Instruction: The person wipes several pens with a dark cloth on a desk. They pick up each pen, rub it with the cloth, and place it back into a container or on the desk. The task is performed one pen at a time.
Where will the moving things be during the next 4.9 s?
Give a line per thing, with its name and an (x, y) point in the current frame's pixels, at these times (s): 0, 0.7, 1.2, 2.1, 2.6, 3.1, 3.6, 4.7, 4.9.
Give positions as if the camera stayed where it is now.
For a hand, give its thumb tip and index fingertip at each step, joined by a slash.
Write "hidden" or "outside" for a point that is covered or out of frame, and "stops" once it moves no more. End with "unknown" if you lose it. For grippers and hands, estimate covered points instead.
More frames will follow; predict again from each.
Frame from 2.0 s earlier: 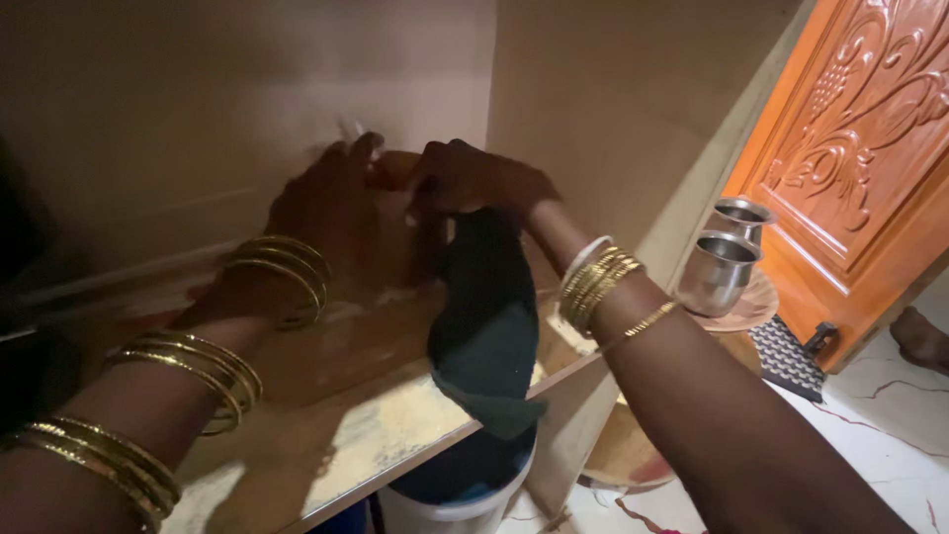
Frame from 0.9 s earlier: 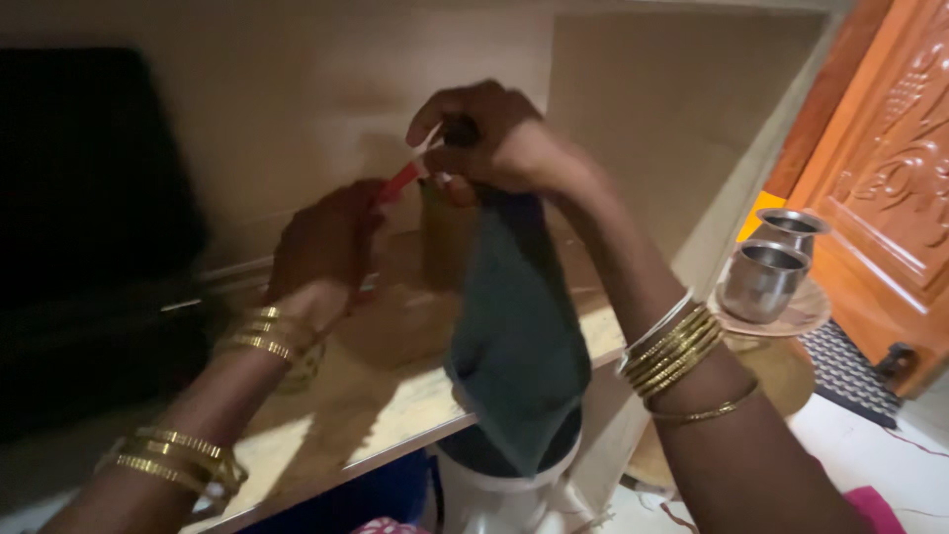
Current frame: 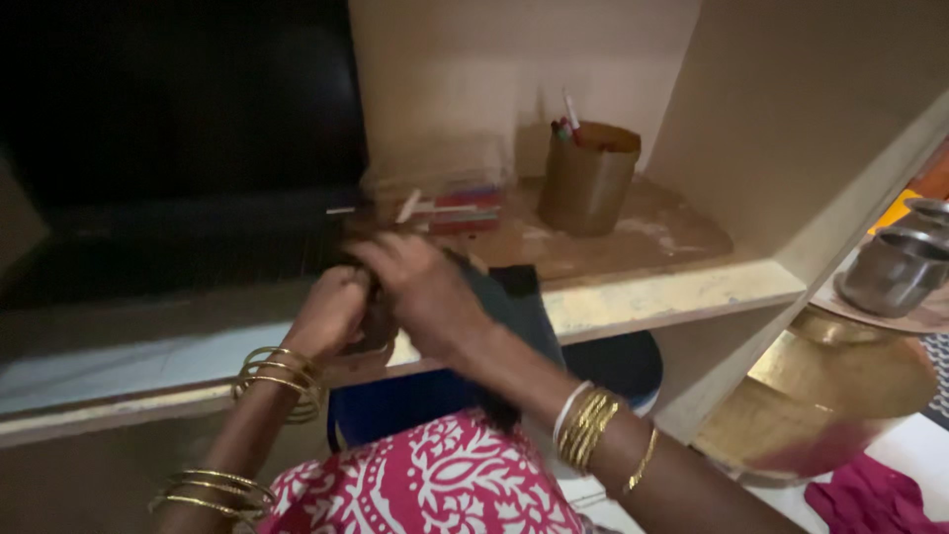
dark green cloth: (512, 319) (481, 352) (490, 356) (490, 348) (486, 365) (483, 354) stops
left hand: (372, 274)/(386, 303) (362, 275)/(381, 288) (365, 275)/(374, 302) (368, 266)/(379, 295) (368, 275)/(380, 291) (366, 270)/(382, 295) (377, 272)/(378, 280) (374, 275)/(371, 285) (374, 272)/(367, 280)
right hand: (386, 289)/(373, 259) (410, 253)/(387, 230) (404, 270)/(392, 250) (416, 257)/(399, 235) (404, 280)/(396, 266) (412, 270)/(396, 249) (406, 276)/(387, 248) (414, 264)/(408, 241) (403, 262)/(387, 229)

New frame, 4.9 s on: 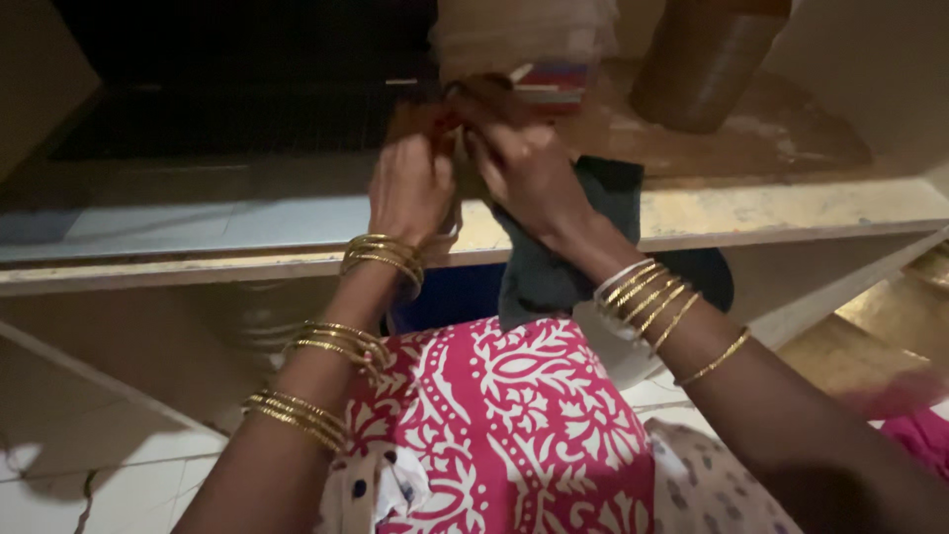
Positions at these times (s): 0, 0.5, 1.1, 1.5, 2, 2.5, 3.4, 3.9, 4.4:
dark green cloth: (560, 245) (556, 246) (553, 243) (548, 246) (553, 244) (545, 251) (503, 242) (507, 220) (500, 236)
red and white pen: (467, 107) (478, 100) (478, 104) (477, 125) (481, 128) (484, 113) (453, 80) (464, 77) (464, 63)
left hand: (441, 152)/(433, 162) (453, 147)/(442, 170) (450, 156)/(444, 184) (457, 152)/(448, 195) (457, 144)/(458, 196) (457, 132)/(460, 177) (436, 121)/(453, 176) (444, 119)/(452, 190) (437, 117)/(444, 191)
right hand: (480, 136)/(467, 90) (484, 143)/(471, 115) (494, 143)/(480, 112) (498, 132)/(487, 101) (503, 127)/(488, 93) (486, 131)/(477, 101) (506, 90)/(491, 89) (498, 37)/(478, 56) (462, 67)/(453, 84)

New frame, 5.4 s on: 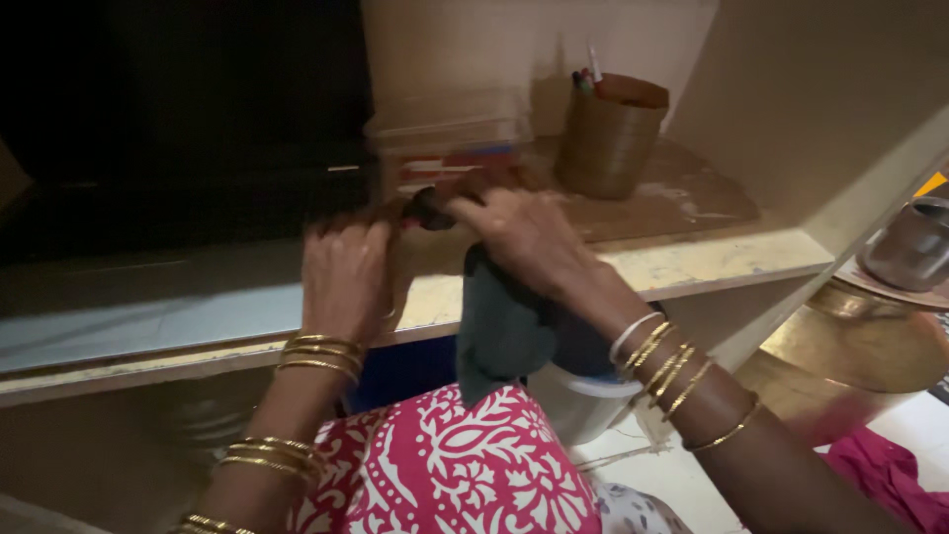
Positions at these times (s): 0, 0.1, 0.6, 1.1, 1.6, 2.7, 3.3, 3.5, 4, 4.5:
dark green cloth: (504, 311) (527, 292) (551, 307) (556, 291) (558, 322) (574, 297) (610, 256) (696, 252) (723, 214) (733, 193)
red and white pen: (412, 221) (376, 202) (459, 166) (457, 184) (500, 172) (531, 106) hidden hidden hidden hidden
red and white pen: (598, 80) (598, 80) (598, 80) (598, 80) (598, 80) (598, 80) (598, 80) (598, 80) (598, 80) (612, 60)
clear plastic box lid: (448, 119) (448, 119) (448, 119) (448, 119) (460, 123) (474, 80) (479, 113) (456, 120) stops
left hand: (380, 265)/(381, 242) (359, 244)/(350, 245) (438, 206)/(445, 219) (424, 220)/(429, 223) (426, 167)/(416, 190) (434, 72)/(441, 60) (467, 98)/(459, 100) (499, 129)/(476, 129) (637, 68)/(636, 46) (653, 55)/(635, 32)
right hand: (494, 225)/(458, 203) (546, 200)/(540, 192) (472, 217)/(458, 184) (551, 144)/(550, 110) (514, 174)/(513, 148) (537, 111)/(547, 115) (599, 77)/(605, 89) (703, 75)/(713, 81) (678, 71)/(685, 50) (654, 61)/(662, 43)

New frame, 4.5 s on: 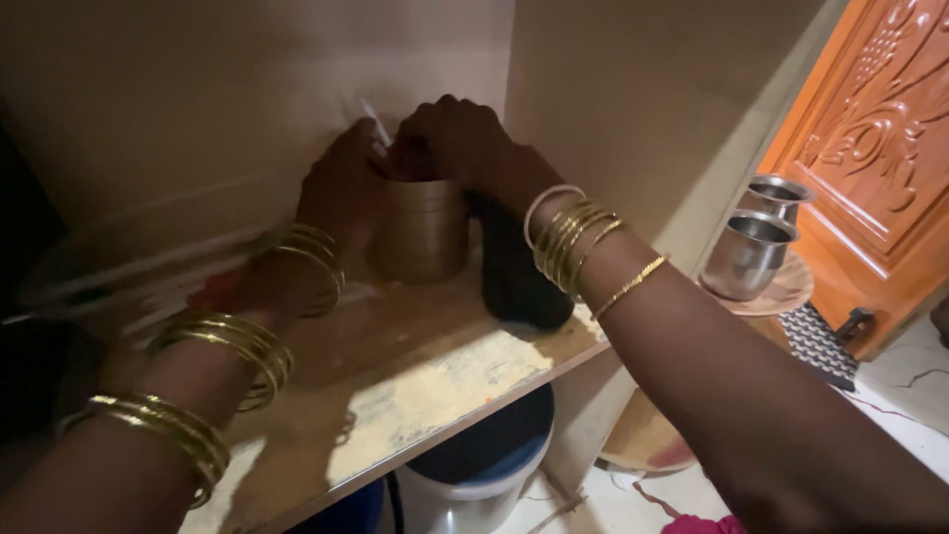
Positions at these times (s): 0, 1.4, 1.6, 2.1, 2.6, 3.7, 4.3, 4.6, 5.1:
dark green cloth: (519, 267) (438, 307) (397, 372) (223, 533) (279, 502) (252, 499) (256, 490) (268, 484) (266, 473)
red and white pen: (389, 147) (271, 151) (136, 245) (112, 357) hidden (139, 362) (163, 380) (142, 386) (144, 380)
left hand: (394, 157)/(373, 134) (268, 206)/(262, 174) (64, 326)/(69, 294) (48, 455)/(80, 479) (59, 447)/(90, 463) (50, 458)/(94, 473) (64, 460)/(106, 477) (58, 465)/(104, 474) (52, 459)/(98, 496)
right hand: (401, 160)/(408, 139) (250, 184)/(277, 154) (250, 179)/(274, 171) (28, 483)/outside (148, 421)/(149, 416) (101, 461)/(2, 451) (154, 405)/(141, 394) (159, 441)/(90, 408) (125, 454)/(38, 438)

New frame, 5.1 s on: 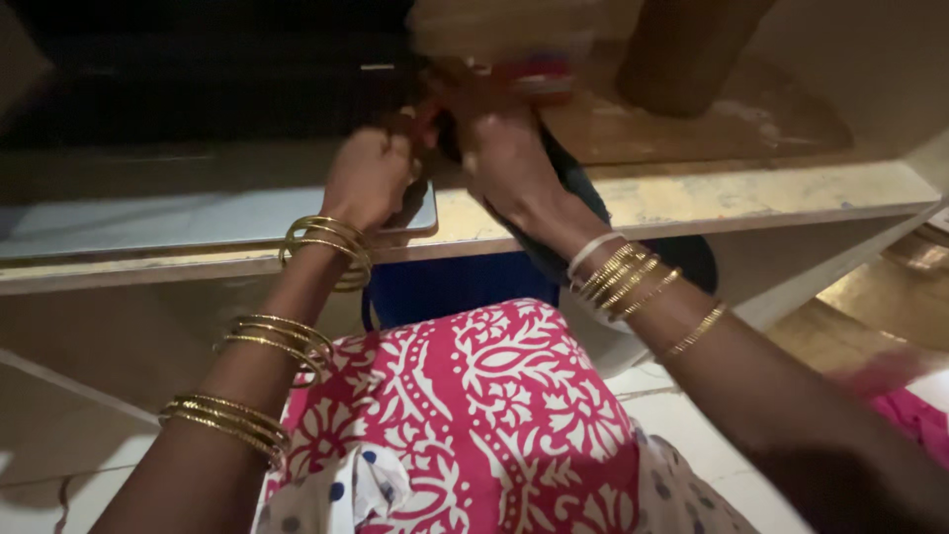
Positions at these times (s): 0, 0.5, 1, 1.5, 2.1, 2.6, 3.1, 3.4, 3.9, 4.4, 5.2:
dark green cloth: (556, 193) (559, 192) (572, 193) (572, 186) (564, 201) (562, 200) (544, 210) (547, 211) (539, 214) (549, 214) (534, 196)
red and white pen: (427, 116) (430, 120) (442, 109) (442, 104) (423, 127) (434, 127) (446, 126) (440, 127) (445, 126) (435, 129) (414, 74)
left hand: (409, 124)/(417, 172) (413, 127)/(433, 154) (412, 156)/(422, 128) (407, 147)/(421, 117) (405, 119)/(422, 167) (419, 127)/(417, 142) (405, 113)/(422, 174) (405, 121)/(420, 175) (408, 125)/(417, 180) (413, 122)/(419, 179) (396, 95)/(413, 152)
right hand: (466, 134)/(427, 91) (480, 145)/(446, 75) (484, 150)/(478, 150) (464, 147)/(447, 131) (486, 144)/(446, 71) (492, 155)/(456, 83) (506, 155)/(485, 96) (501, 147)/(471, 67) (485, 122)/(470, 53) (504, 158)/(471, 83) (562, 99)/(543, 100)

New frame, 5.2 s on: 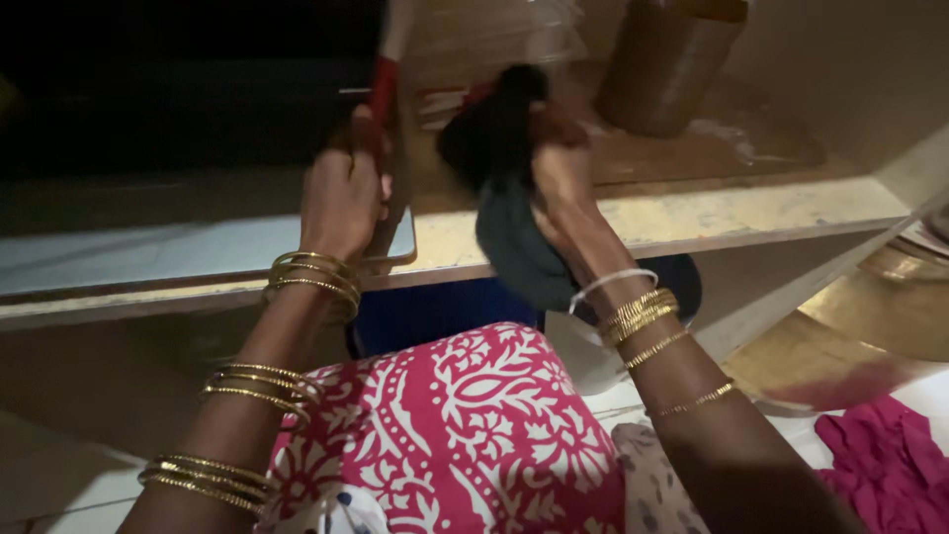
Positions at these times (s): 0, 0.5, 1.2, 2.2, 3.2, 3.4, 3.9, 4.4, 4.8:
dark green cloth: (512, 208) (483, 250) (522, 269) (525, 264) (522, 262) (527, 262) (528, 265) (525, 244) (531, 259)
red and white pen: (384, 92) (437, 102) (388, 124) (429, 139) (418, 134) (433, 134) (431, 134) (427, 121) (418, 133)
left hand: (365, 113)/(386, 170) (398, 147)/(407, 167) (361, 125)/(385, 103) (378, 168)/(382, 207) (376, 151)/(388, 149) (398, 156)/(401, 155) (391, 153)/(403, 148) (383, 152)/(391, 139) (388, 153)/(395, 140)
right hand: (536, 111)/(517, 113) (433, 87)/(422, 136) (390, 150)/(426, 157) (486, 169)/(467, 117) (479, 166)/(479, 163) (475, 149)/(465, 94) (471, 148)/(461, 96) (550, 100)/(549, 109) (474, 165)/(451, 93)

